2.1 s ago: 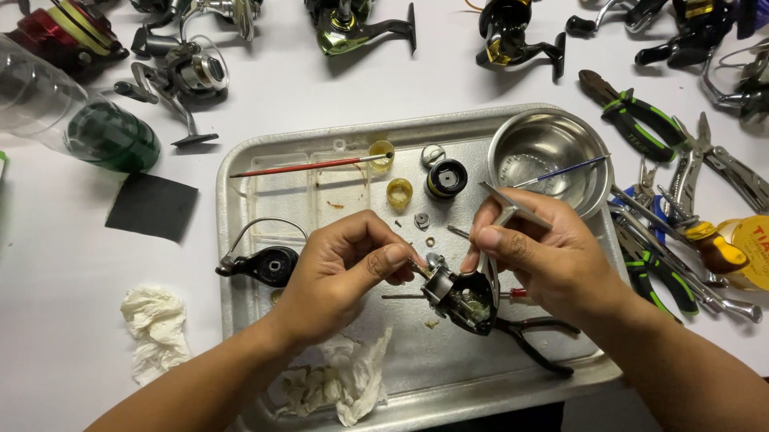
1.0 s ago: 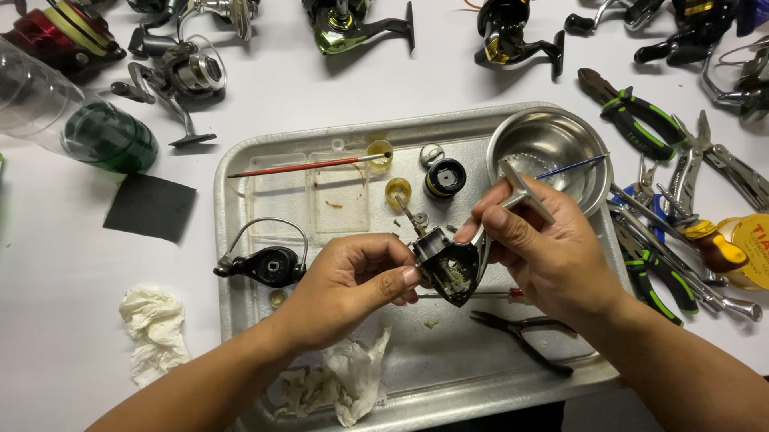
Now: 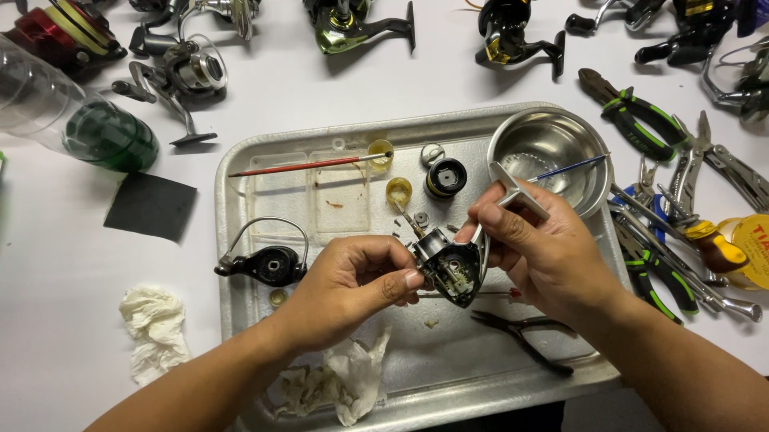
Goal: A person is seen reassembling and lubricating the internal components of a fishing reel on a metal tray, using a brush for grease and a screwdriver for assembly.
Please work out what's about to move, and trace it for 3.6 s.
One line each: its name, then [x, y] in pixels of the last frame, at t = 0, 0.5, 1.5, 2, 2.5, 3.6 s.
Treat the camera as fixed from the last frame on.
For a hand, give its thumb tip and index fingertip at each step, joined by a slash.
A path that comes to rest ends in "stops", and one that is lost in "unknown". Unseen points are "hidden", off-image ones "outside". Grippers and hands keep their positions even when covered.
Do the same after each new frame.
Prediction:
black reel body with silver foot: [453, 266] [452, 268] [442, 274] [425, 273] [441, 336] [399, 371]
left hand: [421, 279]/[416, 288] [420, 278]/[415, 287] [404, 257]/[413, 243] [397, 253]/[393, 240] [350, 253]/[330, 214] [348, 247]/[328, 213]
right hand: [486, 209]/[481, 215] [488, 212]/[482, 216] [479, 232]/[470, 226] [467, 239]/[471, 216] [491, 291]/[491, 256] [433, 341]/[441, 305]

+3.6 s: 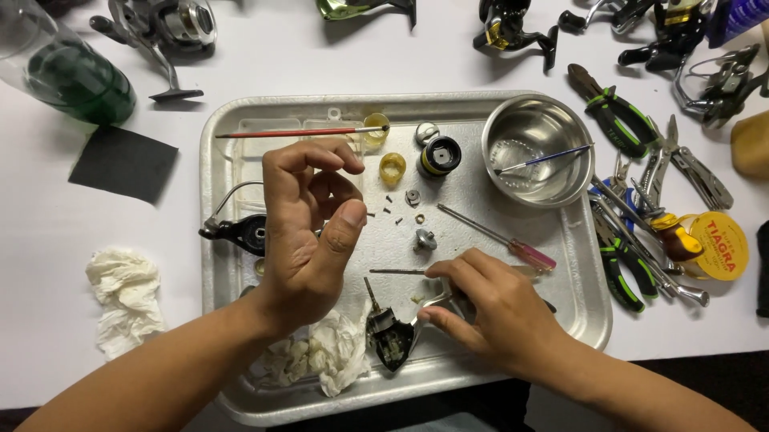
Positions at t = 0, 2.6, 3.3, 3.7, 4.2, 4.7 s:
black reel body with silver foot: [394, 336] [403, 350] stops
clear plastic bottle of green liquid: [58, 66] outside [737, 245] [686, 234] [663, 232] [652, 230]
blue bottle cap: hidden outside [658, 144] [609, 107] [583, 111] [573, 121]
left hand: [354, 206]/[335, 170] outside [683, 156]/[640, 148] [648, 116]/[578, 118] [614, 120]/[555, 119] [598, 131]/[554, 123]
right hand: [422, 314]/[431, 279] [683, 261]/[764, 127] [637, 269]/[675, 162] [624, 272]/[641, 169] [619, 273]/[626, 173] [617, 273]/[619, 177]

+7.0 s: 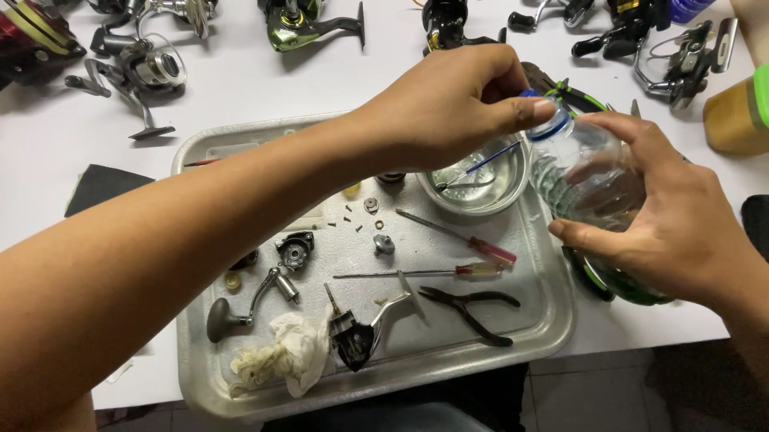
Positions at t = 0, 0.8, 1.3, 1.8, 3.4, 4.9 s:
clear plastic bottle of green liquid: [595, 198] [610, 202] [618, 216] [226, 59] hidden [59, 113]
blue bottle cap: [535, 100] [581, 83] [625, 59] hidden hidden hidden
round metal drive gear: [383, 245] [383, 245] [383, 245] [383, 245] [416, 248] [456, 216]
left hand: [552, 107]/[515, 113] [622, 133]/[599, 72] [438, 81]/[457, 14] [187, 99]/[168, 63] unknown
right hand: [555, 233]/[579, 122] [562, 238]/[619, 104] [584, 273]/[552, 155] [461, 157]/[461, 81] [423, 253]/[416, 230] [455, 235]/[466, 205]

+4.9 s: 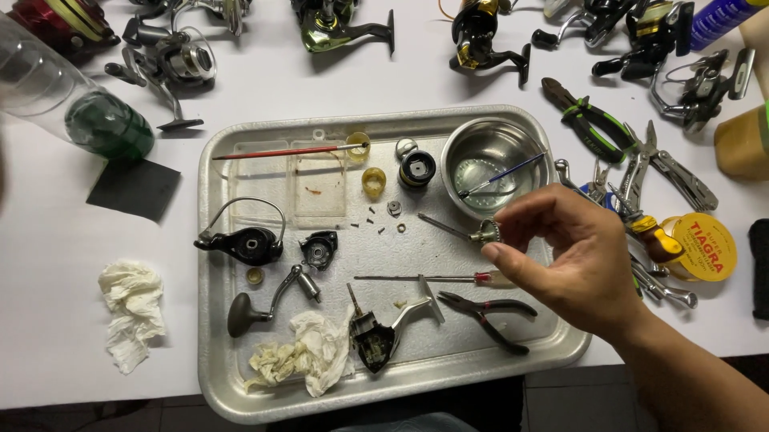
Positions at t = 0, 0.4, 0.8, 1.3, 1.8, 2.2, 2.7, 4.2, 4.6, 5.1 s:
round metal drive gear: [488, 234] [495, 225] [515, 195] [497, 182] [477, 160] [473, 152] [478, 160] [484, 171] [487, 175] [483, 171]
blue-handled paintbrush: [503, 174] [503, 174] [503, 174] [501, 176] [499, 178] [497, 183] [515, 166] [561, 180] [547, 197] [524, 176]
right hand: [486, 252]/[497, 224] [485, 240]/[514, 215] [503, 212]/[529, 187] [499, 203]/[521, 166] [526, 179]/[530, 157] [519, 179]/[518, 162] [532, 160]/[540, 157] [544, 169]/[550, 165] [531, 176]/[538, 172] [511, 172]/[514, 165]

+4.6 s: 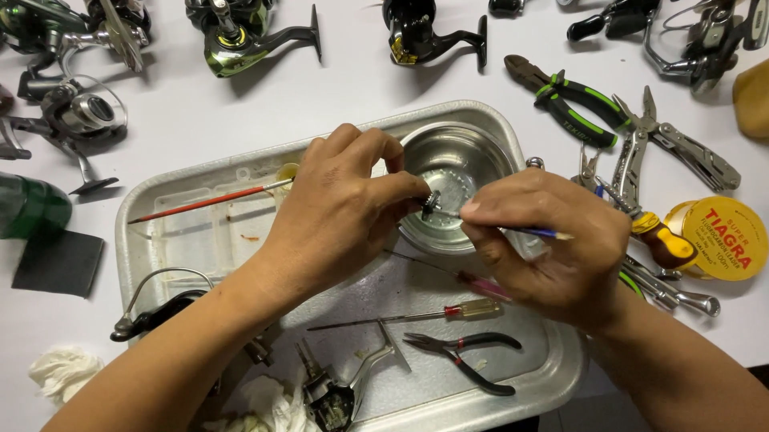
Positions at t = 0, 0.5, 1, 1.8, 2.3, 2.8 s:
round metal drive gear: [430, 204] [427, 197] [429, 196] [427, 192] [423, 190] [422, 202]
blue-handled paintbrush: [502, 226] [485, 188] [517, 208] [494, 226] [491, 208] [526, 191]
right hand: [469, 213]/[476, 209] [461, 193]/[463, 185] [486, 200]/[499, 200] [465, 214]/[471, 222] [465, 205]/[468, 206] [503, 194]/[503, 191]

